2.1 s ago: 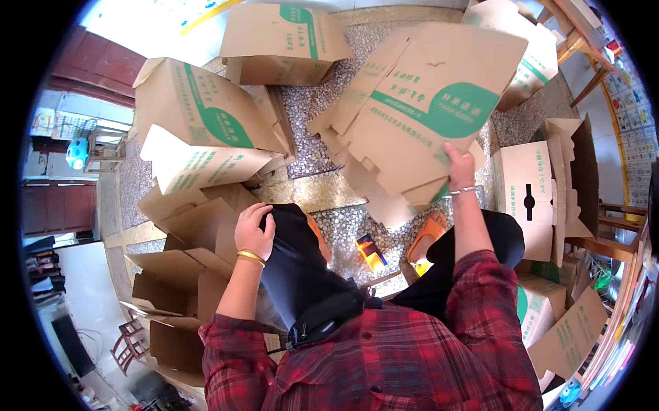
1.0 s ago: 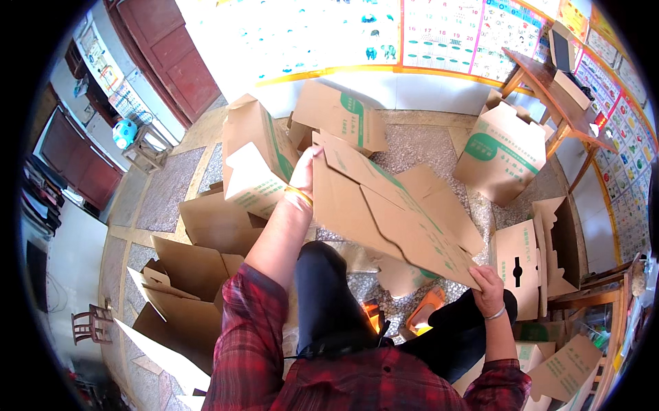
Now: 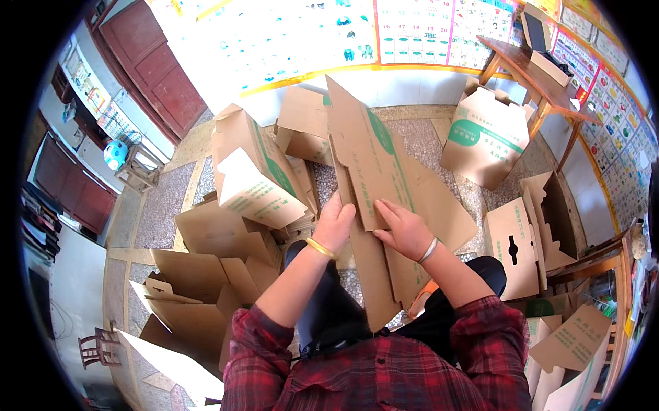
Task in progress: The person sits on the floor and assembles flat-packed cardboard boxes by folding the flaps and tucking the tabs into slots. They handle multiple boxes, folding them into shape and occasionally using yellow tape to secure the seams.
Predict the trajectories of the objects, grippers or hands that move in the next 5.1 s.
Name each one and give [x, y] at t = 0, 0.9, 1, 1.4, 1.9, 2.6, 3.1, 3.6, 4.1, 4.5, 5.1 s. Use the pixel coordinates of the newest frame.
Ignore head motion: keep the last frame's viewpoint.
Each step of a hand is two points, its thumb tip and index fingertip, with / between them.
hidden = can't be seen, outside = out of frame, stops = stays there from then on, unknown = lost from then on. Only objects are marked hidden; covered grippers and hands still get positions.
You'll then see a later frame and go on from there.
brown cardboard box with green print: [391, 200] [385, 197] [382, 197] [392, 216] [406, 211] [404, 227] [397, 224] [381, 233] [398, 219] [405, 218] [400, 225]
left hand: [349, 205]/[354, 184] [316, 207]/[305, 186] [315, 204]/[288, 181] [356, 237]/[348, 229] [359, 237]/[339, 231] [378, 218]/[364, 209] [376, 253]/[359, 252] [368, 261]/[353, 258] [380, 249]/[357, 252] [377, 252]/[359, 254] [373, 215]/[361, 213]
right hand: [376, 233]/[380, 200] [458, 186]/[457, 179] [452, 191]/[451, 184] [438, 205]/[439, 200] [468, 192]/[466, 185] [455, 198]/[457, 198] [446, 198]/[454, 205] [448, 248]/[454, 243] [472, 211]/[475, 208] [476, 206]/[479, 198] [471, 208]/[474, 209]

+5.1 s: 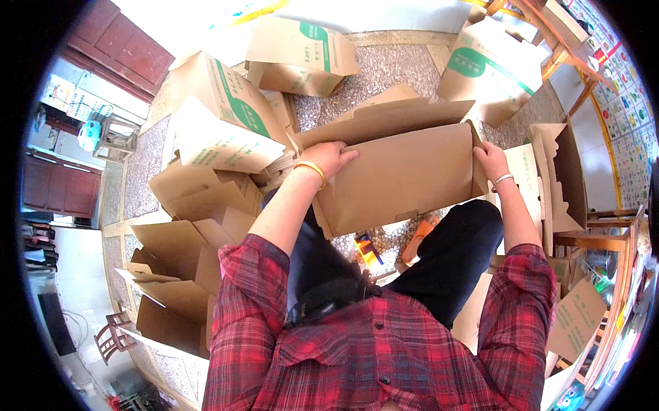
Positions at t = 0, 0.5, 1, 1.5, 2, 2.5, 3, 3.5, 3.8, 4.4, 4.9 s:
brown cardboard box with green print: [391, 164] [387, 165] [388, 168] [389, 165] [378, 168] [379, 198] [388, 203] [389, 194] [393, 184] [400, 186] [403, 188]
left hand: [357, 155]/[343, 152] [352, 160]/[341, 155] [354, 157]/[353, 142] [354, 150]/[352, 139] [340, 166]/[359, 185] [384, 228]/[397, 229] [389, 238]/[403, 242] [389, 238]/[401, 240] [382, 225]/[392, 222] [357, 142]/[364, 128] [363, 151]/[380, 136]
right hand: [475, 149]/[479, 149] [474, 144]/[476, 144] [478, 146]/[475, 122] [418, 137]/[421, 129] [447, 206]/[456, 198] [458, 247]/[461, 231] [459, 247]/[460, 229] [449, 227]/[454, 216] [454, 234]/[457, 225] [456, 239]/[454, 231] [453, 232]/[451, 225]

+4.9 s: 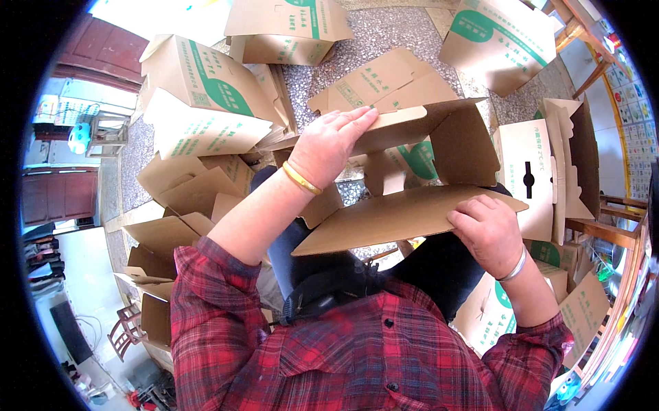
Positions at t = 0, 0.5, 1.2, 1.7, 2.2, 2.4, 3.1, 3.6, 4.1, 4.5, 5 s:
brown cardboard box with green print: [402, 175] [395, 173] [390, 177] [393, 174] [392, 189] [391, 187] [405, 170] [406, 162] [410, 147] [408, 139] [406, 129]
left hand: [353, 130]/[372, 111] [368, 191]/[392, 174] [374, 216]/[406, 203] [369, 209]/[403, 199] [371, 208]/[404, 204] [372, 205]/[404, 203] [378, 203]/[413, 197] [379, 194]/[415, 188] [385, 167]/[407, 155] [385, 147]/[407, 135] [384, 145]/[404, 132]
right hand: [460, 227]/[458, 219] [461, 229]/[459, 220] [467, 223]/[460, 209] [462, 236]/[459, 222] [463, 267]/[447, 248] [463, 270]/[446, 250] [471, 225]/[476, 216] [471, 213]/[479, 206] [467, 139]/[480, 132] [470, 117]/[479, 105] [433, 138]/[433, 141]

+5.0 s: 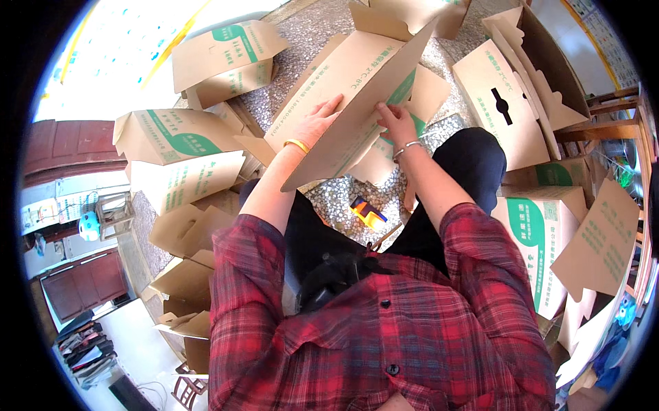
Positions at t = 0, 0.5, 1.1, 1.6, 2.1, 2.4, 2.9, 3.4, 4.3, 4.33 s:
brown cardboard box with green print: [350, 108] [346, 110] [345, 101] [344, 90] [303, 78] [278, 79] [268, 90] [289, 51] [319, 137] [318, 141]
left hand: [336, 131]/[349, 112] [333, 131]/[348, 112] [318, 105]/[325, 83] [269, 91]/[267, 70] [169, 128]/[174, 106] [155, 166]/[160, 149] [183, 175]/[179, 162] [210, 172]/[215, 163] [224, 147]/[207, 125] [231, 147]/[213, 120]
right hand: [378, 105]/[384, 108] [371, 112]/[383, 106] [376, 128]/[390, 118] [388, 124]/[394, 128] [413, 112]/[406, 116] [406, 104]/[400, 108] [439, 74]/[433, 83] [470, 33]/[460, 27] [369, 180]/[373, 171] [368, 182]/[372, 173]

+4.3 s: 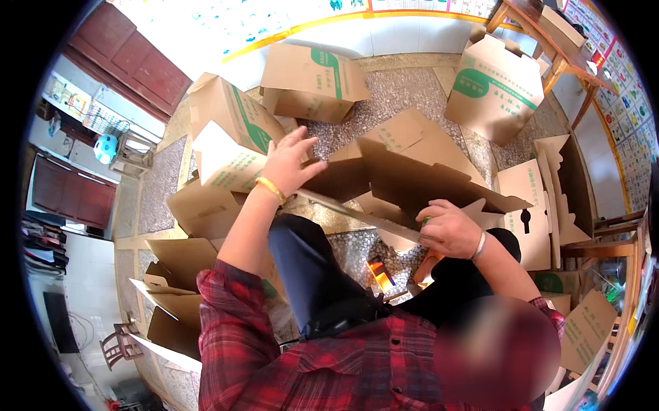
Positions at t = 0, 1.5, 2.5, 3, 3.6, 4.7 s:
brown cardboard box with green print: [399, 197] [382, 186] [395, 195] [392, 193] [390, 190] [395, 186]
left hand: [319, 164]/[314, 134] [317, 140]/[313, 136] [329, 152]/[335, 143] [327, 144]/[329, 124] [310, 221]/[309, 203] [326, 213]/[311, 189]
right hand: [424, 243]/[429, 238] [414, 206]/[431, 206] [414, 189]/[422, 184] [386, 227]/[392, 197] unknown

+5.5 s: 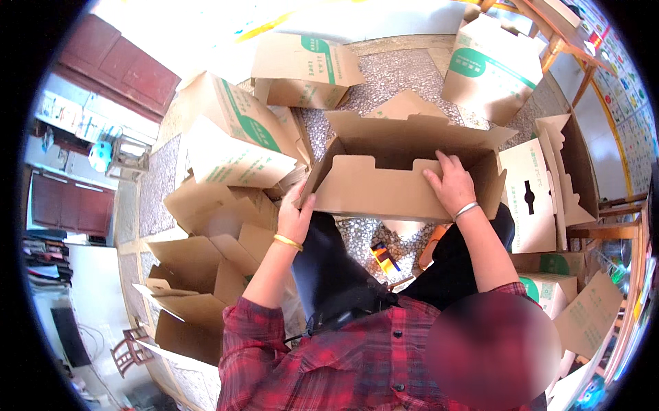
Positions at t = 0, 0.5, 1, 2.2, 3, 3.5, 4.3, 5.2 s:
brown cardboard box with green print: [407, 170] [416, 172] [419, 183] [412, 181] [413, 191] [411, 195] [410, 196] [406, 189]
left hand: [315, 200]/[304, 181] [389, 133]/[397, 110] [374, 140]/[380, 131] [373, 137]/[374, 135] [365, 161]/[363, 159] [367, 193]/[375, 172] [362, 190]/[369, 174] [366, 209]/[346, 179]
right hand: [429, 171]/[440, 156] [436, 190]/[445, 187] [450, 211]/[455, 203] [469, 183]/[492, 156] [489, 172]/[486, 162] [482, 196]/[474, 178] [433, 195]/[435, 168] [434, 191]/[434, 169]

